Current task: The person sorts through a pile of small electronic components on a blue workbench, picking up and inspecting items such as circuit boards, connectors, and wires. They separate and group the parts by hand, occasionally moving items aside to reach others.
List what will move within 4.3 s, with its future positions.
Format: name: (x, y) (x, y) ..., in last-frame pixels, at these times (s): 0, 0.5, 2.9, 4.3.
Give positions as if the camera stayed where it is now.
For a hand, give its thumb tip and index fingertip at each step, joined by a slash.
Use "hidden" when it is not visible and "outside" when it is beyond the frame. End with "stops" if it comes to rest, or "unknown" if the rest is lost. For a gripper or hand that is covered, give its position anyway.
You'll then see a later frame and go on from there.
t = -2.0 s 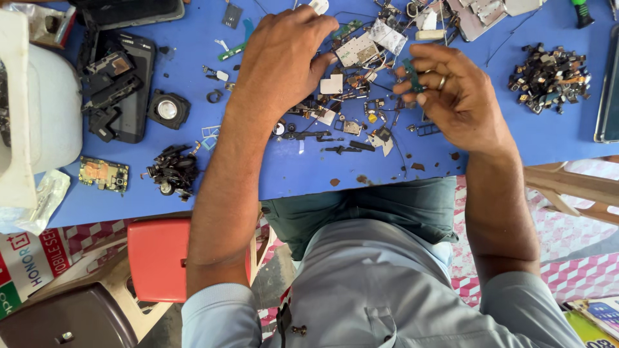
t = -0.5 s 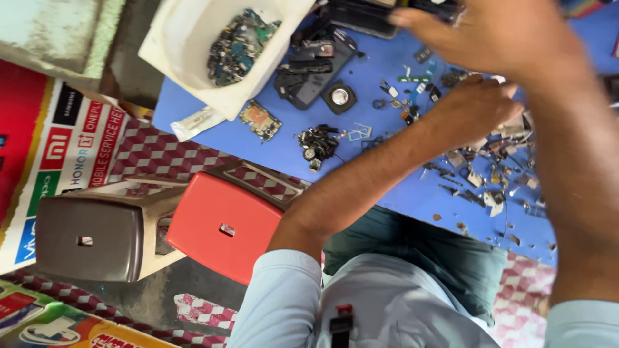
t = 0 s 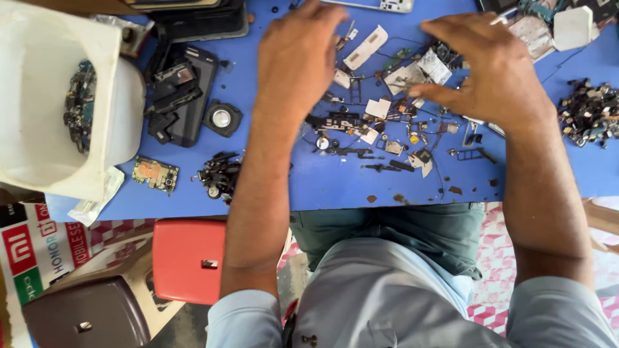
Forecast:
white plastic strip: (366, 47) (375, 37) hidden (365, 4)
rectangular metal shield plate: (404, 77) (404, 77) hidden (415, 87)
silver foil piece: (434, 67) hidden hidden (484, 45)
left hand: (334, 42)/(342, 17) (355, 54)/(364, 34) (424, 67)/(430, 52) (397, 102)/(406, 77)
right hand: (420, 91)/(433, 30) (413, 70)/(402, 63) (207, 60)/(230, 21) (488, 52)/(489, 35)

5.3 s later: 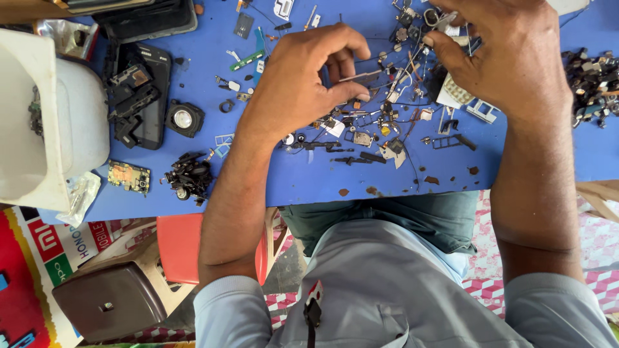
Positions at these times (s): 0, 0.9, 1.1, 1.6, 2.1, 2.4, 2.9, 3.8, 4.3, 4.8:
rectangular metal shield plate: (360, 76) (336, 48) (333, 47) (327, 45) (321, 44) stops
small round black speaker: hidden hidden (400, 46) (408, 46) (407, 40) (389, 55) (384, 57) (380, 50) (384, 50) (387, 52)
left hand: (368, 95)/(363, 56) (338, 41)/(334, 35) (366, 69)/(376, 53) (361, 73)/(374, 61) (365, 75)/(363, 62) (390, 77)/(407, 37) (377, 67)/(386, 43) (381, 66)/(374, 38) (386, 65)/(382, 37) (384, 65)/(384, 35)
right hand: (439, 42)/(443, 5) (451, 47)/(448, 34) (439, 44)/(424, 38) (416, 47)/(410, 35) (418, 31)/(417, 31) (402, 49)/(404, 48) (441, 19)/(440, 33) (415, 47)/(417, 16) (399, 44)/(402, 41) (403, 46)/(392, 41)

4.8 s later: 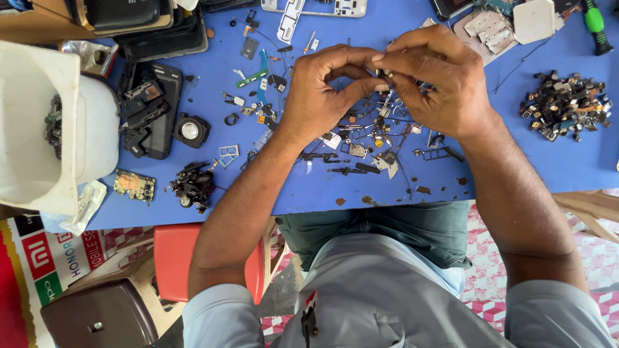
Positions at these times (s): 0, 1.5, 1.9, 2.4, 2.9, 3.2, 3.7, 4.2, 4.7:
small round black speaker: (383, 72) (395, 65) (444, 31) (221, 161) (182, 175) hidden hidden hidden hidden
silver foil piece: (421, 48) (421, 48) (421, 48) (421, 48) (421, 48) (421, 48) (421, 48) (426, 44) (433, 29)
left hand: (381, 84)/(380, 58) (394, 79)/(399, 58) (414, 58)/(428, 41) (222, 170)/(216, 158) (182, 176)/(174, 168) (193, 152)/(181, 142) (381, 84)/(387, 52) (393, 80)/(406, 57) (393, 66)/(397, 44)
right hand: (397, 68)/(387, 63) (415, 68)/(411, 56) (462, 32)/(455, 36) (398, 79)/(393, 72) (398, 70)/(389, 65) (447, 58)/(435, 54) (479, 50)/(464, 38) (430, 65)/(443, 58) (451, 33)/(450, 33)

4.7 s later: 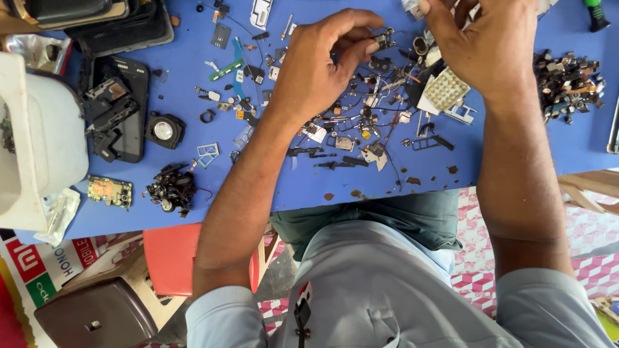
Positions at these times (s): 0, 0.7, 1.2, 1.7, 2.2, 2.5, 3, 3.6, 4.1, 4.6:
small black speaker with wire: hidden hidden (426, 48) (415, 43) (399, 49) (386, 28) (385, 27) (382, 20) (368, 42) (384, 38)
small dark connector board: (384, 40) (361, 18) hidden hidden hidden hidden hidden hidden hidden hidden
left hand: (375, 46)/(378, 20) (353, 30)/(362, 0) (354, 40)/(360, 18) (407, 58)/(405, 32) (400, 68)/(400, 38) (386, 43)/(391, 22) (378, 42)/(381, 33) (372, 32)/(377, 30) (358, 37)/(356, 51) (374, 36)/(378, 27)
right hand: (436, 6)/(435, 5) (470, 16)/(467, 6) (424, 55)/(428, 37) (429, 29)/(429, 20) (415, 31)/(422, 32) (423, 29)/(434, 17) (392, 46)/(402, 15) (401, 39)/(409, 33) (435, 33)/(430, 22) (406, 50)/(405, 15)

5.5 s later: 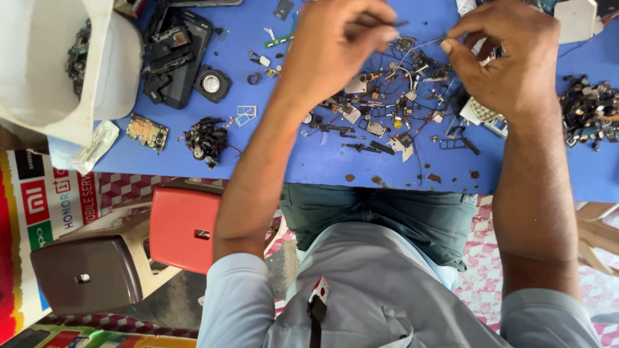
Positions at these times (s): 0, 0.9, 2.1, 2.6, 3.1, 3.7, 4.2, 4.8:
small black speaker with wire: (392, 24) (188, 146) hidden hidden hidden hidden hidden hidden
pile of mixed phone parts: (382, 97) (382, 97) (382, 97) (382, 97) (382, 81) (390, 67) (390, 59) (394, 64)
light blue SIM tray: (246, 115) (246, 115) (236, 119) (249, 125) (262, 132) stops
left hand: (394, 27)/(393, 13) (197, 152)/(178, 143) (223, 136)/(204, 119) (234, 133)/(215, 123) (248, 113)/(238, 113) (334, 125)/(292, 31) (378, 109)/(375, 10) (373, 209)/(376, 106)
right hand: (452, 42)/(456, 36) (475, 43)/(481, 36) (254, 131)/(233, 118) (282, 155)/(255, 145) (310, 118)/(287, 101) (408, 153)/(420, 75) (376, 122)/(391, 32) (400, 194)/(428, 115)

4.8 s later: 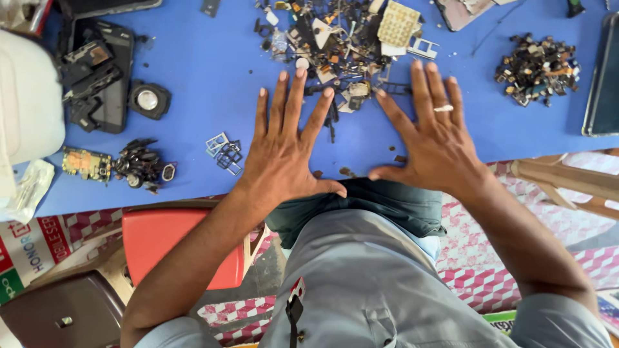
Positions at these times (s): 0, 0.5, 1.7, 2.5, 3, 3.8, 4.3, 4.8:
pile of mixed phone parts: (339, 43) (332, 28) (334, 22) (338, 40) stops
dotted keypad membrane: (398, 24) (375, 4) (388, 19) stops
dark circuit board with orange flex: hidden hidden outside outside (435, 5) outside outside hidden
left hand: (346, 198)/(328, 91) (332, 117)/(316, 12) (382, 99)/(381, 48) (311, 106)/(308, 68) (301, 99)/(299, 64) (332, 67)/(332, 21) (354, 46)/outside (341, 34)/outside
right hand: (370, 177)/(385, 91) (359, 84)/(365, 21) (439, 39)/outside (352, 47)/outside (365, 33)/(375, 10) outside outside outside

